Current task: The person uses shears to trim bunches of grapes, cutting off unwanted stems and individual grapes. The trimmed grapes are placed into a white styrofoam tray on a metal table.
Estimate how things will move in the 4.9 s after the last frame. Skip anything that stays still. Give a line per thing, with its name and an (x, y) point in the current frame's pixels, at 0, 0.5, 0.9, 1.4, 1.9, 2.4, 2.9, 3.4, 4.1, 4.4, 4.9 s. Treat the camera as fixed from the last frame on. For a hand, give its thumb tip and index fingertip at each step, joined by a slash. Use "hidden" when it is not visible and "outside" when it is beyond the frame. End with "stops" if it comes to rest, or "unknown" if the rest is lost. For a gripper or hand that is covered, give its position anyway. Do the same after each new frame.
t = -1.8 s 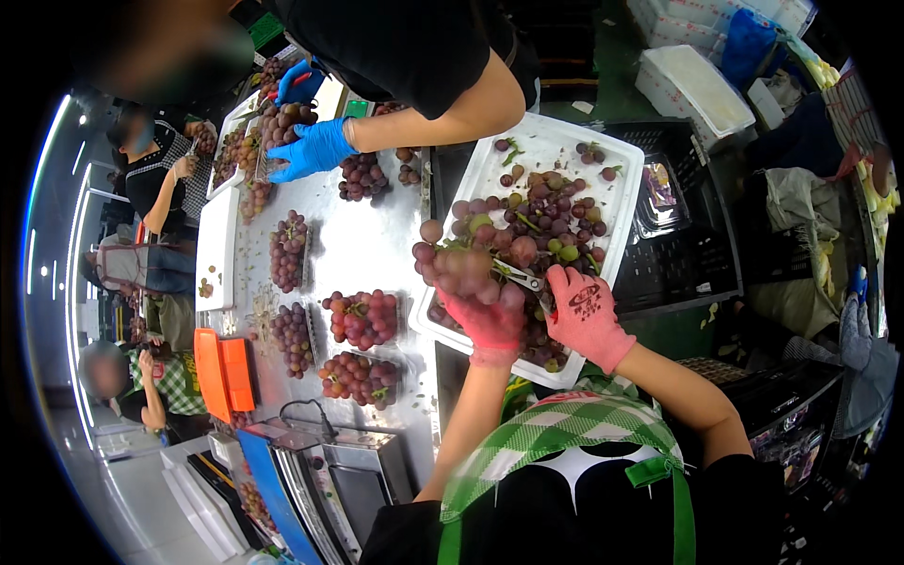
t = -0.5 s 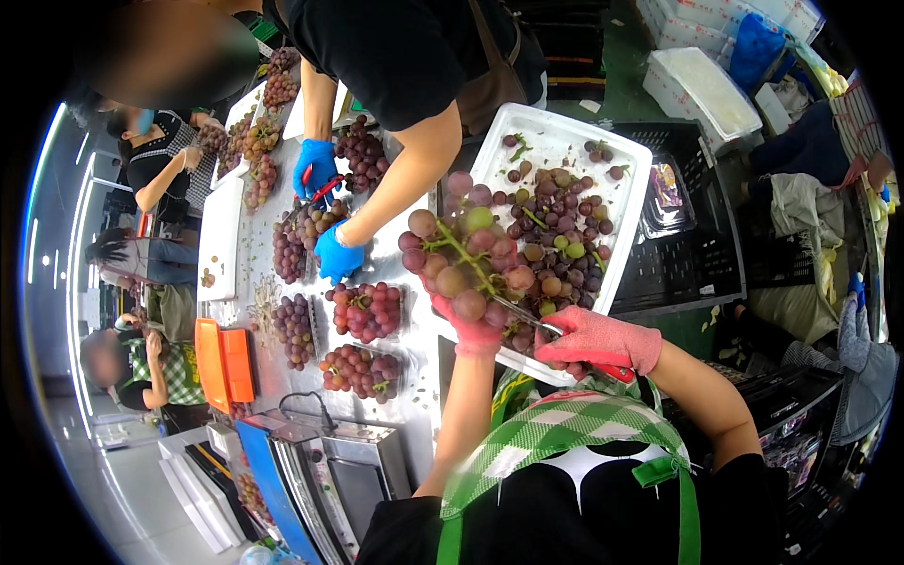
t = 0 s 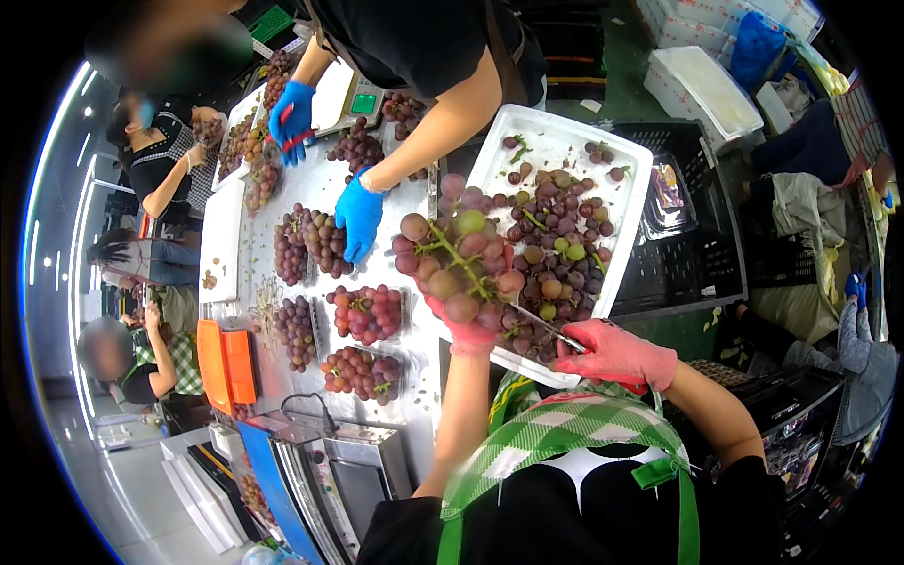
bunch of purple grapes: (458, 257) (481, 263) (507, 264) (524, 255) (547, 242) (545, 259) (500, 313) (493, 312) (517, 311) (522, 309) (529, 296)
red-handled metal shears: (565, 339) (615, 288) (591, 279) (585, 269) (602, 262) (610, 293) (570, 291) (586, 269) (572, 252) (570, 249) (574, 232)
left hand: (432, 254)/(449, 223) (432, 273)/(451, 227) (453, 265)/(478, 230) (510, 254)/(492, 219) (519, 269)/(504, 225) (444, 277)/(439, 244) (457, 291)/(495, 250) (454, 307)/(485, 258) (463, 313)/(502, 276) (468, 316)/(507, 279) (490, 303)/(517, 277)
right hand: (559, 370)/(570, 362) (593, 320)/(593, 293) (563, 309)/(563, 263) (564, 281)/(548, 247) (605, 259)/(554, 241) (607, 266)/(564, 249) (559, 311)/(538, 283) (595, 303)/(586, 249) (617, 238)/(598, 223) (608, 231)/(598, 220) (609, 221)/(594, 210)

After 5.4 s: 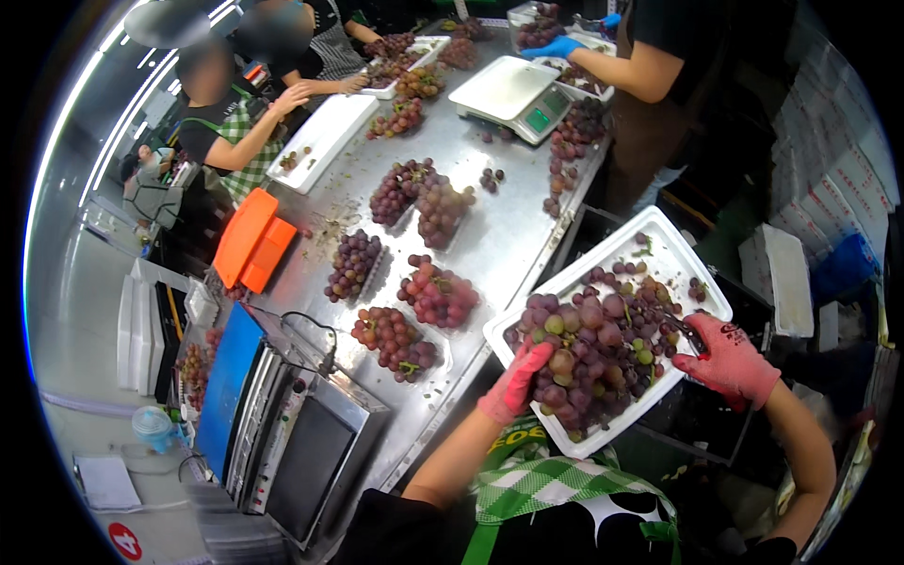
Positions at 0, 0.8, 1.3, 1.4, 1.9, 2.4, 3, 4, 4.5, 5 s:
bunch of purple grapes: (582, 360) (595, 366) (595, 370) (596, 370) (598, 370) (597, 370) (608, 367) (593, 369) (586, 361) (593, 364)
red-handled metal shears: (689, 335) (648, 377) (648, 387) (648, 388) (651, 382) (648, 370) (651, 373) (664, 366) (638, 398) (640, 380)
left hand: (548, 344)/(560, 318) (585, 366)/(587, 336) (582, 376)/(583, 336) (583, 378)/(583, 338) (587, 371)/(589, 341) (581, 364)/(587, 350) (591, 367)/(595, 341) (570, 365)/(576, 350) (569, 363)/(568, 348) (574, 367)/(578, 347)
right hand: (679, 365)/(686, 328) (655, 400)/(671, 376) (650, 409)/(662, 386) (650, 409)/(663, 390) (651, 403)/(668, 381) (666, 391)/(673, 361) (664, 398)/(677, 370) (661, 388)/(678, 363) (629, 426)/(652, 398) (641, 406)/(660, 383)

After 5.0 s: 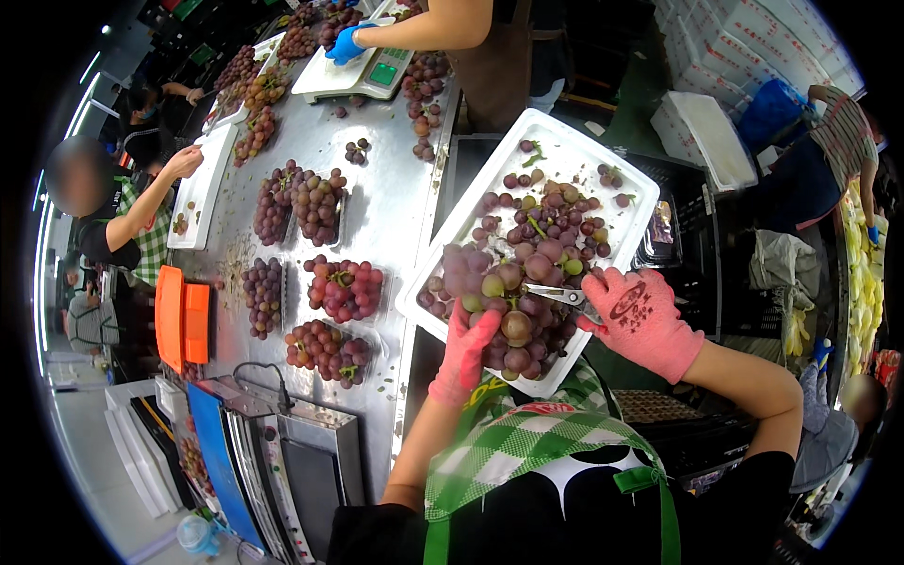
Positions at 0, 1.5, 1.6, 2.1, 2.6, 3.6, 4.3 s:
bunch of purple grapes: (514, 299) (480, 287) (455, 281) (446, 277) (465, 277) (470, 285) (476, 283)
red-handled metal shears: (575, 297) (595, 377) (579, 375) (572, 360) (528, 321) (544, 318) (536, 292)
left hand: (491, 312)/(492, 287) (418, 289)/(461, 271) (402, 283)/(457, 260) (399, 278)/(445, 258) (415, 292)/(449, 260) (463, 333)/(450, 269) (445, 273)/(467, 243)
right hand: (588, 324)/(598, 292) (587, 384)/(563, 385) (578, 382)/(559, 377) (539, 378)/(549, 357) (493, 343)/(509, 304) (506, 335)/(528, 295) (536, 290)/(491, 274)

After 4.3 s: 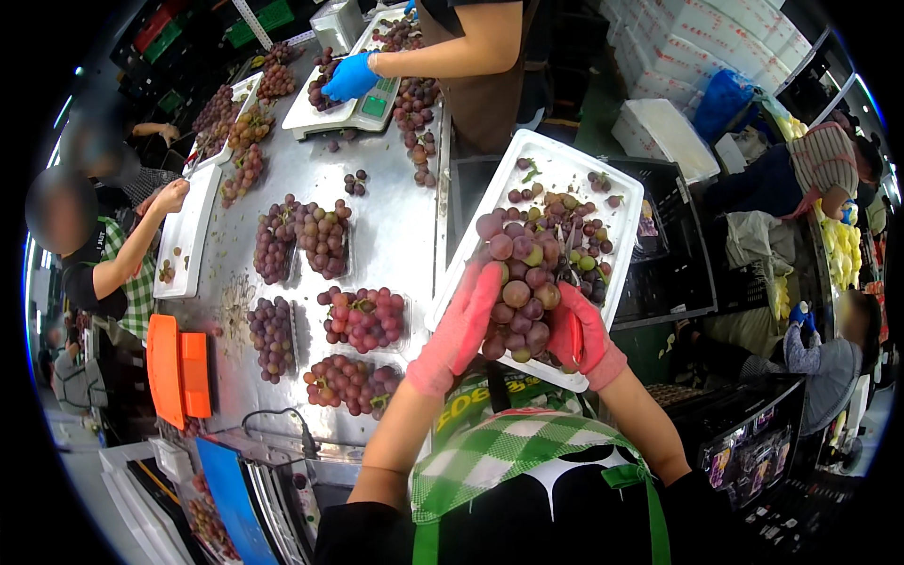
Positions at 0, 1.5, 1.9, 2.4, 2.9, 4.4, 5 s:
bunch of purple grapes: (517, 282) (505, 300) (490, 318) (514, 307) (510, 303) (535, 315) (544, 317)
red-handled metal shears: (569, 282) (561, 283) (578, 297) (590, 303) (580, 339) (605, 343) (605, 343)
left hand: (495, 272)/(501, 248) (468, 287)/(502, 272) (453, 303)/(505, 277) (485, 297)/(508, 283) (481, 294)/(482, 265) (516, 305)/(517, 274) (521, 299)/(539, 290)
right hand: (571, 279)/(524, 274) (566, 292)/(525, 283) (553, 317)/(556, 276) (572, 323)/(576, 280) (571, 370)/(570, 354) (603, 360)/(586, 367) (599, 363)/(588, 367)

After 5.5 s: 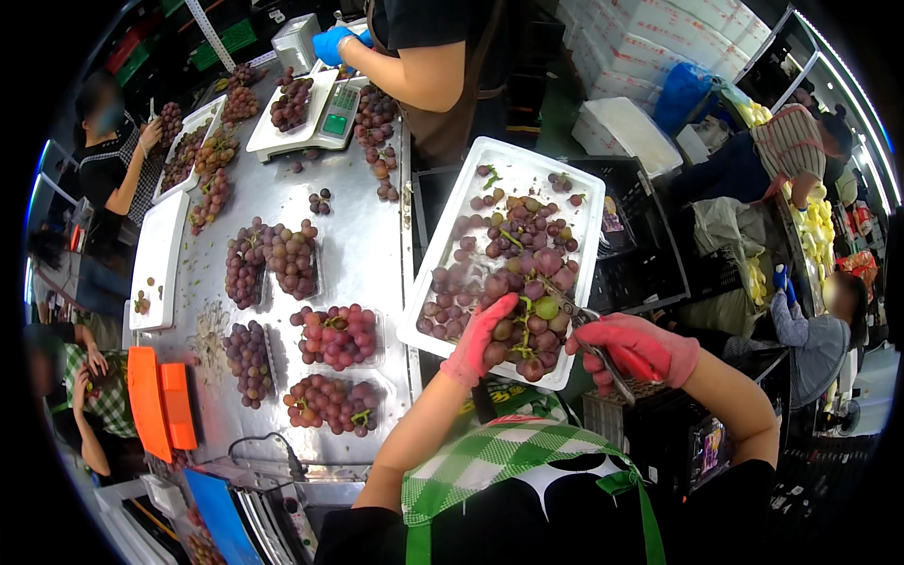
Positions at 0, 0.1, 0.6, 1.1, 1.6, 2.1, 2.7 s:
bunch of purple grapes: (531, 311) (531, 312) (532, 308) (528, 302) (526, 301) (484, 294) (341, 228)
red-handled metal shears: (588, 325) (585, 323) (583, 321) (569, 334) (559, 336) (569, 290) (555, 313)
left hand: (516, 298)/(531, 282) (516, 299)/(528, 277) (521, 297)/(532, 268) (509, 288)/(507, 269) (511, 288)/(507, 262) (442, 284)/(463, 266) (315, 232)/(330, 213)
right hand: (585, 337)/(576, 354) (591, 330)/(579, 355) (579, 334)/(575, 348) (581, 331)/(562, 365) (572, 333)/(551, 363) (581, 275)/(554, 305) (564, 301)/(539, 327)

